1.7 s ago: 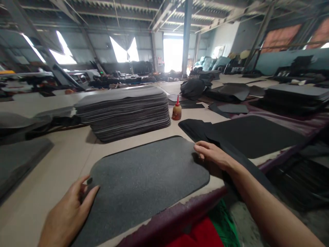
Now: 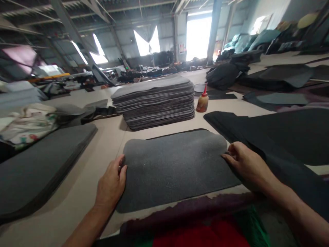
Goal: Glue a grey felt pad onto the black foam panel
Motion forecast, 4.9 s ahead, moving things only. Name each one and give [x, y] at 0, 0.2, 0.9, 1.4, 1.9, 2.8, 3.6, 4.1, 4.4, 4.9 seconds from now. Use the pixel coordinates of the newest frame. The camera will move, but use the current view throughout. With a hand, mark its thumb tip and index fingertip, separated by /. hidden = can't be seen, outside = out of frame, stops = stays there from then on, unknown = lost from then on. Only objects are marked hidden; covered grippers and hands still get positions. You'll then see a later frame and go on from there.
grey felt pad: [175, 168] [174, 169] [171, 168] [174, 168] [170, 170] [164, 168] [168, 164] [173, 165] stops
left hand: [126, 165]/[124, 156] [124, 164]/[123, 157] [199, 210]/[202, 181] [192, 195]/[200, 183] [194, 197]/[202, 184] [192, 194]/[202, 186] unknown
right hand: [223, 155]/[229, 153] [224, 156]/[224, 158] [225, 148]/[223, 152] [212, 129]/[214, 126] [217, 130]/[217, 125] [165, 135]/[166, 131] [166, 133]/[165, 132] [180, 154]/[176, 144] [187, 150]/[193, 137] [189, 152]/[191, 144]

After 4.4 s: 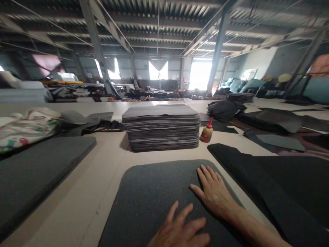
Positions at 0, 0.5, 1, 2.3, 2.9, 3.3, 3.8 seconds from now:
grey felt pad: [172, 204] [172, 204] [172, 204] [172, 204] [163, 151] [159, 124] [157, 91]
black foam panel: hidden hidden hidden hidden hidden [161, 155] [157, 93]
left hand: outside/[206, 240] [153, 203]/[150, 183] [160, 206]/[153, 181] unknown
right hand: [192, 186]/[198, 170] [194, 189]/[196, 177] [190, 197]/[187, 178] unknown

